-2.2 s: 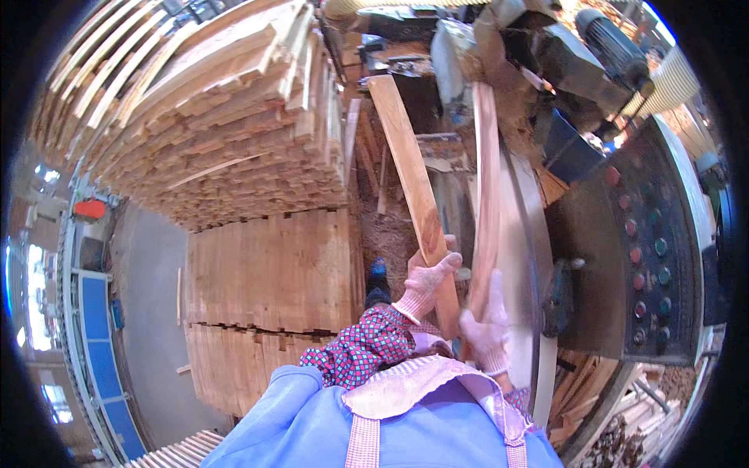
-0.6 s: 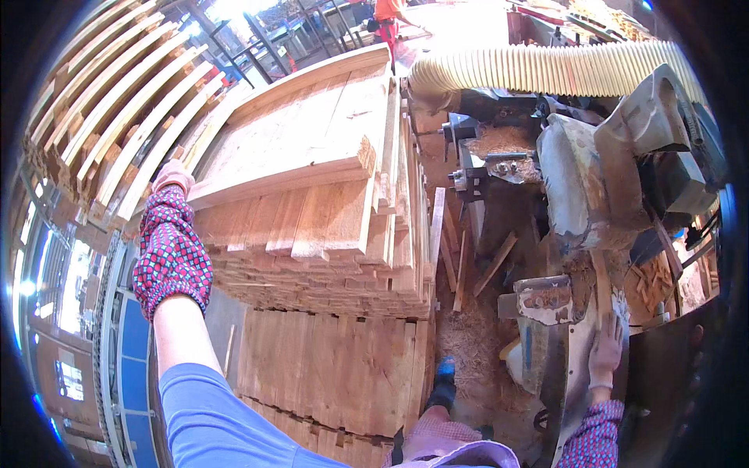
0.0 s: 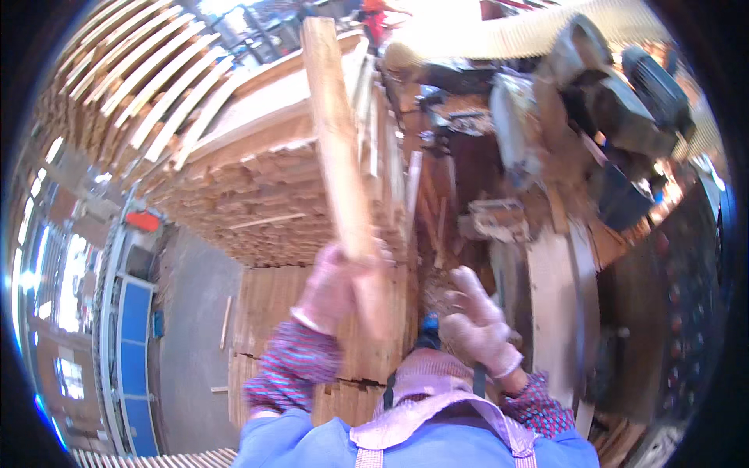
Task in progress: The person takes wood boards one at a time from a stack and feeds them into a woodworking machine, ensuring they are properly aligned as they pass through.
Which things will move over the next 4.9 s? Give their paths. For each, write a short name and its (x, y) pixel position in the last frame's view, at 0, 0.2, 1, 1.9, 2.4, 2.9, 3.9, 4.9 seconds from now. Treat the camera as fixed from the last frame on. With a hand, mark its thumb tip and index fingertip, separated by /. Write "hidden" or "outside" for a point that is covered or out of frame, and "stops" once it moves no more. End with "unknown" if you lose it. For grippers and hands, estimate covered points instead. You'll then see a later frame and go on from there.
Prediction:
wood board: (342, 175) (467, 221) (556, 238) hidden hidden hidden hidden hidden
wood board: hidden (447, 210) (475, 259) (552, 216) (541, 196) hidden hidden hidden
wood board: hidden hidden hidden (208, 114) (214, 105) (428, 195) (552, 227) hidden
wood board: hidden hidden hidden hidden hidden hidden (488, 237) (550, 222)
left hand: (364, 256)/(371, 236) (471, 293)/(470, 283) (498, 308)/(499, 305) (187, 147)/(181, 142) (205, 138)/(202, 135) (446, 257)/(449, 241) (498, 323)/(489, 307) (221, 189)/(220, 191)
right hand: (449, 318)/(462, 275) (459, 354)/(496, 304) (520, 311)/(536, 281) (566, 268)/(574, 250) (524, 292)/(527, 272) (450, 338)/(488, 283) (492, 343)/(515, 306) (531, 251)/(536, 239)

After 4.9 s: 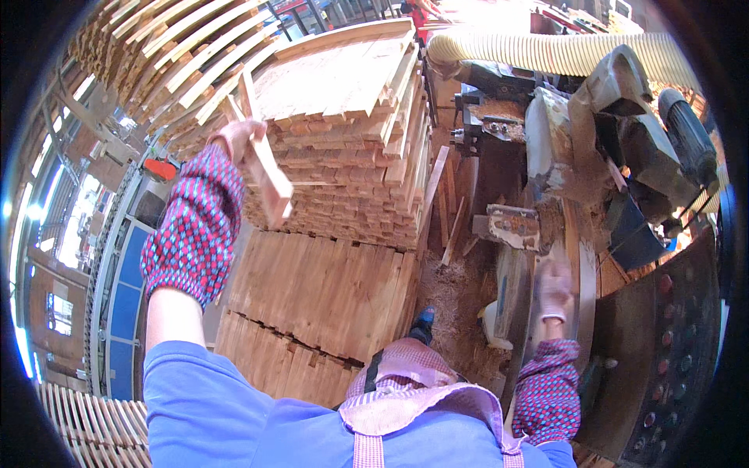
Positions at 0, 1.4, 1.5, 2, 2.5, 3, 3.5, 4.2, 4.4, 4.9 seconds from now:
wood board: (262, 146) (594, 252) (594, 252) hidden hidden hidden hidden hidden hidden hidden
wood board: (254, 166) (514, 253) (534, 292) (569, 278) (573, 243) hidden hidden hidden hidden hidden
wood board: hidden hidden hidden hidden (398, 40) (307, 68) (547, 273) (579, 240) (573, 274) (573, 274)
wood board: hidden hidden hidden hidden hidden hidden (529, 286) (514, 260) (517, 244) (523, 416)
left hand: (262, 134)/(260, 136) (522, 302)/(522, 272) (519, 309)/(516, 263) (406, 6)/(398, 8) (393, 27)/(381, 35) (307, 86)/(307, 86) (514, 350)/(524, 309) (503, 326)/(506, 293) (520, 326)/(524, 299) (389, 71)/(370, 63)
right hand: (547, 263)/(554, 253) (490, 359)/(515, 326) (497, 391)/(526, 366) (551, 354)/(567, 341) (557, 284)/(568, 273) (527, 316)/(537, 302) (502, 371)/(529, 336) (566, 278)/(577, 262) (501, 349)/(527, 309) outside

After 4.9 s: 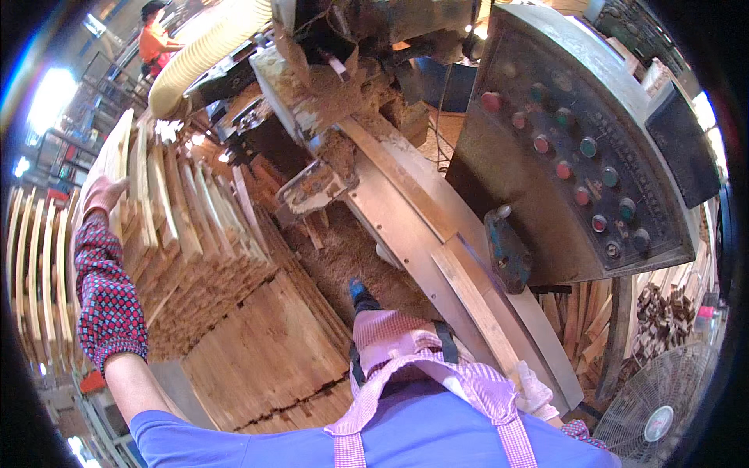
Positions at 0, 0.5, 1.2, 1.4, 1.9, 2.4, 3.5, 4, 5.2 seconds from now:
wood board: (480, 310) (445, 249) (377, 151) (363, 137) hidden hidden hidden hidden hidden
wood board: (117, 154) (114, 157) (257, 245) (291, 238) (436, 245) (376, 150) hidden hidden hidden
wood board: hidden hidden (239, 249) (267, 248) (329, 262) (323, 242) (362, 140) (357, 130) hidden
wood board: hidden hidden hidden hidden hidden hidden (103, 169) (334, 232) (345, 130)
wood board: hidden hidden hidden hidden hidden hidden hidden (303, 242) (442, 246)
left hand: (125, 179)/(113, 184) (120, 190)/(111, 190) (288, 284)/(278, 257) (331, 282)/(315, 262) (360, 282)/(347, 263) (362, 270)/(348, 252) (113, 210)/(109, 209) (358, 272)/(358, 263) (138, 183)/(112, 162)
right hand: (510, 394)/(523, 363) (482, 340)/(492, 304) (400, 188)/(399, 171) (375, 168)/(374, 152) (467, 338)/(475, 306) (400, 185)/(399, 167) (377, 167)/(378, 148) (420, 328)/(418, 289) (474, 325)/(480, 300)

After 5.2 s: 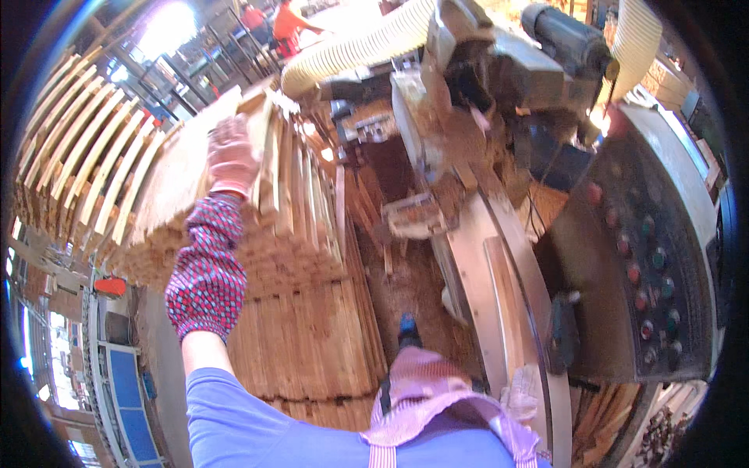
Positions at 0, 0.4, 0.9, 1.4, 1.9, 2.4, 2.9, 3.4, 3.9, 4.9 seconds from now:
wood board: (511, 310) (477, 192) (475, 192) hidden hidden hidden hidden hidden hidden hidden
wood board: hidden (220, 122) (395, 230) (488, 219) (479, 194) hidden hidden hidden hidden hidden
wood board: hidden hidden (374, 230) (412, 260) (455, 267) (488, 218) (486, 199) hidden hidden hidden
wood board: hidden hidden hidden hidden hidden (214, 131) (294, 191) (509, 310) (483, 200) hidden
wood board: hidden hidden hidden hidden hidden hidden hidden (400, 235) (400, 239) (482, 202)
wood board: hidden hidden hidden hidden hidden hidden (197, 158) (197, 158) (197, 158) (208, 137)
left hand: (260, 145)/(241, 113) (218, 173)/(208, 166) (424, 280)/(422, 278) (427, 301)/(427, 295) (438, 291)/(427, 267) (211, 168)/(202, 162) (308, 233)/(309, 212) (427, 283)/(422, 277) (424, 280)/(422, 276) (200, 173)/(194, 167)
right hand: (508, 391)/(522, 370) (486, 236)/(490, 219) (431, 351)/(451, 302) (502, 288)/(507, 273) (468, 361)/(484, 324) (501, 276)/(509, 253) (399, 293)/(414, 245) (508, 385)/(524, 362) (479, 237)/(487, 219) (490, 245)/(498, 225)

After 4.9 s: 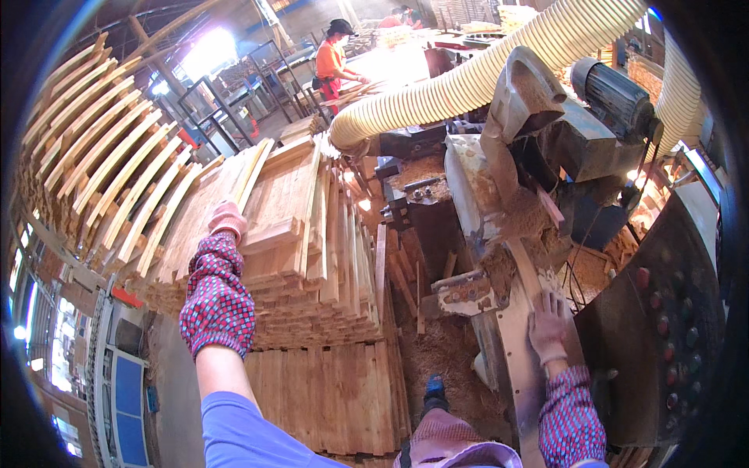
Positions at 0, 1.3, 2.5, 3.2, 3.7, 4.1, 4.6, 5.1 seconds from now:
wood board: (248, 181) (533, 266) hidden hidden hidden hidden hidden hidden
wood board: hidden (462, 344) (520, 261) hidden hidden hidden hidden hidden
wood board: hidden hidden (233, 185) (550, 412) (538, 287) (526, 278) hidden hidden
wood board: hidden hidden (223, 183) (490, 370) (475, 346) (543, 382) (530, 274) hidden
wood board: hidden hidden hidden hidden hidden (215, 234) (229, 192) (278, 280)
left hand: (237, 219)/(231, 211) (478, 365)/(478, 358) (221, 237)/(214, 219) (498, 397)/(497, 390) (487, 372)/(490, 369) (466, 386)/(466, 352) (222, 238)/(199, 216) (291, 308)/(295, 284)
right hand: (531, 315)/(540, 295) (532, 302)/(531, 286) (510, 294)/(515, 277) outside/(548, 450) (532, 329)/(538, 311) (525, 457)/(546, 433) (535, 320)/(541, 299) (440, 374)/(449, 336)

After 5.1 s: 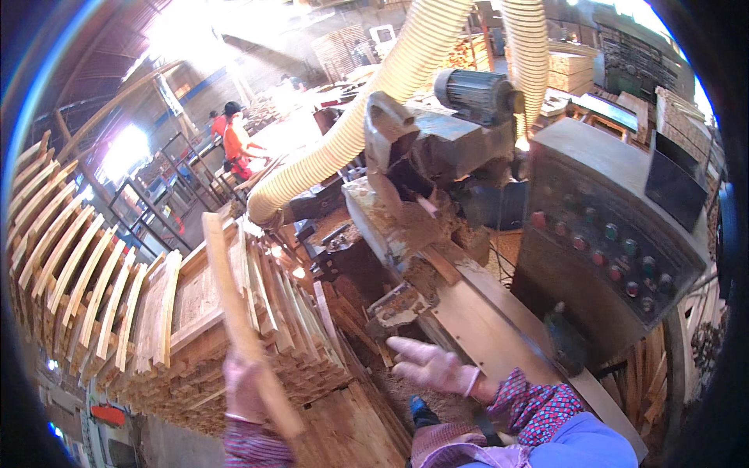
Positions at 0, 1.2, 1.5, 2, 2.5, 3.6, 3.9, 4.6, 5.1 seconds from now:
wood board: (240, 322) (448, 260) (448, 260) hidden hidden hidden hidden hidden hidden
wood board: hidden (392, 317) (513, 340) (444, 263) (439, 258) hidden hidden hidden hidden
wood board: (167, 307) (167, 307) (167, 307) (174, 283) (257, 311) (433, 259) (433, 259) hidden hidden
wood board: hidden hidden hidden hidden hidden (394, 311) (511, 337) (443, 264) hidden
wood board: hidden hidden hidden hidden (173, 295) (173, 295) (173, 295) (167, 286) (345, 300)
left hand: (259, 356)/(257, 338) (439, 351)/(433, 349) (317, 335)/(300, 311) (170, 328)/(156, 315) (290, 352)/(288, 335) (445, 348)/(441, 348) (283, 313)/(258, 294) (160, 339)/(151, 330) (384, 351)/(394, 346)
right hand: (401, 371)/(398, 340) (451, 376)/(453, 338) (535, 413)/(545, 384) (470, 297)/(471, 279) (388, 392)/(389, 346) (457, 376)/(459, 345) (533, 411)/(542, 385) (449, 299)/(450, 284) (409, 404)/(418, 357)

